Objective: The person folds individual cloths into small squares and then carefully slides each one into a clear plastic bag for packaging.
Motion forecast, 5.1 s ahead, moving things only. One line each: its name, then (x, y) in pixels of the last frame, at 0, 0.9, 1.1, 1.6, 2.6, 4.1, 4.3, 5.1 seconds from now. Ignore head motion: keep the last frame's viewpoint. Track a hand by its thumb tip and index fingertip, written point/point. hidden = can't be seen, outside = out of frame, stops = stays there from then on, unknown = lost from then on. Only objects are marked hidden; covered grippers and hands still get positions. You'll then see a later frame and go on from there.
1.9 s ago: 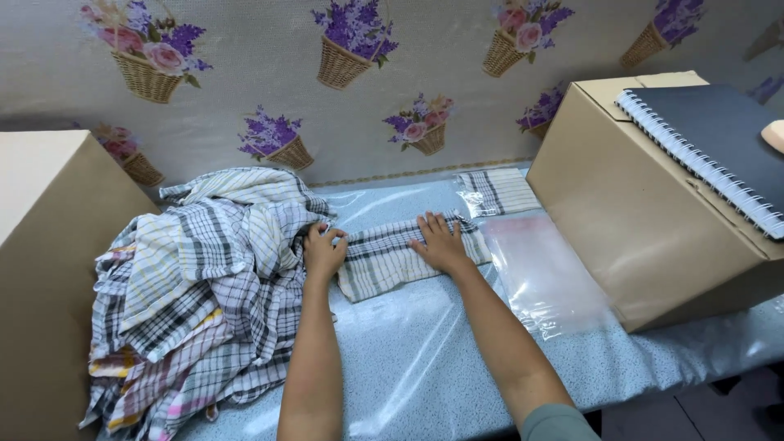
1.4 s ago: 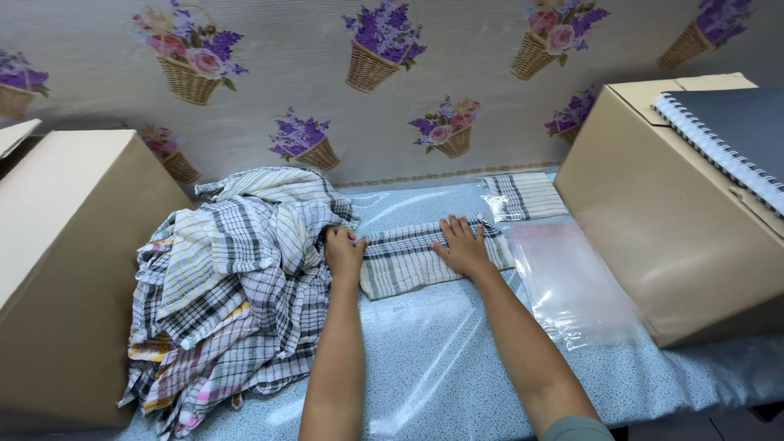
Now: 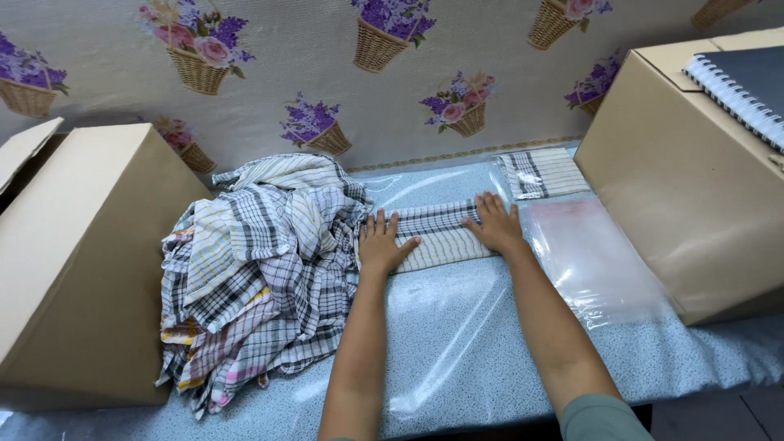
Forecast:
cream cloth with dark plaid stripes: (434, 235) (441, 238) (441, 253) (426, 234) (411, 228) (416, 218) stops
left hand: (421, 237)/(395, 216) (408, 237)/(396, 245) (417, 240)/(413, 237) (435, 240)/(414, 220) (417, 230)/(398, 215) (430, 260)/(426, 236) (410, 248)/(413, 242) (408, 246)/(407, 238)
right hand: (461, 215)/(476, 197) (480, 210)/(466, 196) (492, 207)/(483, 195) (463, 216)/(460, 204) (455, 266)/(448, 252) (446, 225)/(446, 219) (449, 224)/(449, 220) (454, 219)/(455, 218)

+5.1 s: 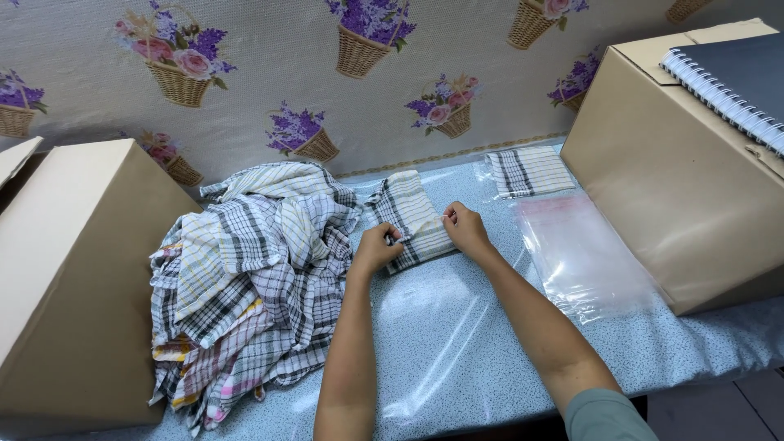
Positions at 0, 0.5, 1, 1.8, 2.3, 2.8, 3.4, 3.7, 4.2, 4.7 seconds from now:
left hand: (400, 249)/(399, 241) (387, 238)/(395, 233) (414, 250)/(405, 245) (405, 245)/(408, 248) (407, 258)/(398, 254) (400, 249)/(399, 250) (413, 260)/(398, 254) (397, 247)/(395, 250) (408, 253)/(398, 249) (407, 253)/(398, 249)
right hand: (445, 220)/(446, 219) (440, 211)/(441, 210) (443, 223)/(444, 222) (447, 225)/(447, 224) (448, 226)/(447, 223) (452, 223)/(447, 222) (435, 227)/(441, 231) (437, 228)/(440, 228) (437, 230)/(434, 239) (434, 229)/(420, 235)

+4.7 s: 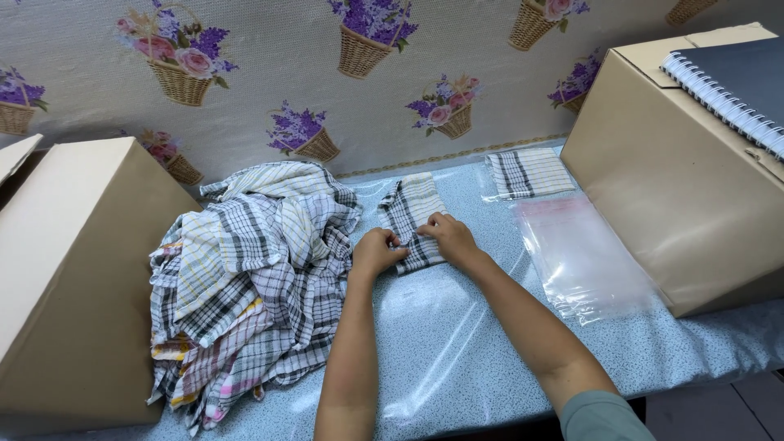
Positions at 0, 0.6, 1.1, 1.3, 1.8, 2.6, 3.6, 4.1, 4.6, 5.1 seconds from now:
left hand: (408, 254)/(398, 249) (396, 244)/(397, 243) (393, 245)/(396, 243) (394, 248)/(393, 244) (396, 245)/(400, 241) (391, 241)/(396, 241) (386, 240)/(385, 236) (405, 242)/(396, 229) (419, 244)/(398, 226) (423, 247)/(412, 224)
right hand: (435, 230)/(421, 235) (432, 236)/(421, 235) (436, 238)/(423, 235) (436, 239)/(422, 234) (436, 238)/(422, 233) (436, 239)/(422, 234) (434, 225)/(435, 228) (434, 228)/(438, 226) (440, 224)/(444, 207) (421, 234)/(420, 212)

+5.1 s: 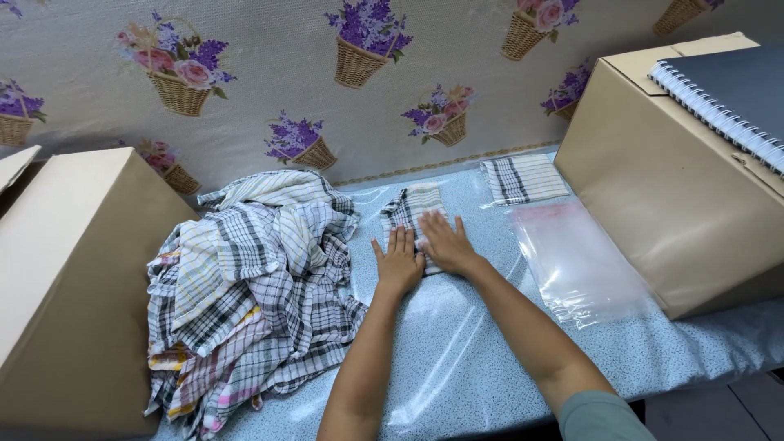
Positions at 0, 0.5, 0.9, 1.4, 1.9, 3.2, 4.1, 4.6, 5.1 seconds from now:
cream cloth with dark plaid stripes: (418, 229) (420, 237) (428, 248) (429, 247) (433, 260) (418, 251) stops
left hand: (421, 254)/(410, 231) (433, 266)/(404, 241) (392, 231)/(394, 217) (394, 219)/(398, 213) (396, 239)/(405, 239) (385, 254)/(391, 249) (385, 248)/(389, 242) (385, 256)/(391, 247) (382, 255)/(389, 241)
right hand: (420, 241)/(418, 219) (421, 244)/(432, 222) (444, 223)/(443, 214) (438, 227)/(431, 215) (439, 235)/(438, 228) (417, 239)/(413, 233) (411, 242)/(401, 231) (405, 244)/(390, 228) (404, 244)/(389, 244)

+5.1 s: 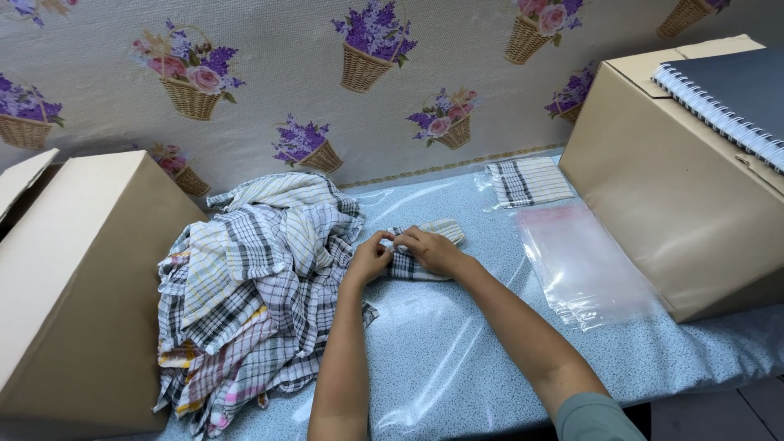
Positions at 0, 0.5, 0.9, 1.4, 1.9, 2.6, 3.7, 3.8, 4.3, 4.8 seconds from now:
left hand: (388, 256)/(394, 243) (393, 262)/(395, 247) (392, 266)/(388, 254) (391, 268)/(395, 266) (392, 267)/(393, 261) (393, 265)/(393, 248) stops

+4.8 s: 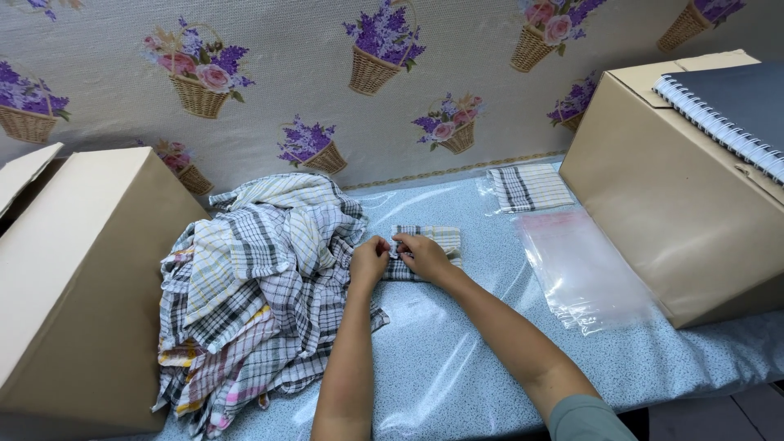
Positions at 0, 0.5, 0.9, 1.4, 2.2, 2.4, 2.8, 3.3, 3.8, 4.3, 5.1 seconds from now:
left hand: (387, 254)/(389, 251) (395, 253)/(393, 256) (394, 255)/(393, 257) (388, 253)/(390, 241) (410, 251)/(412, 227) (412, 251)/(398, 237) (408, 248)/(395, 237) (393, 241)/(391, 226) (373, 242)/(384, 231) (398, 260)/(396, 261) (411, 249)/(400, 232)
right hand: (405, 255)/(395, 239) (434, 259)/(418, 245) (455, 257)/(444, 248) (464, 255)/(454, 256) (434, 234)/(435, 216) (421, 249)/(433, 228) (443, 228)/(443, 224) (449, 255)/(446, 250) (451, 250)/(446, 247) (449, 255)/(448, 252) (414, 248)/(422, 229)

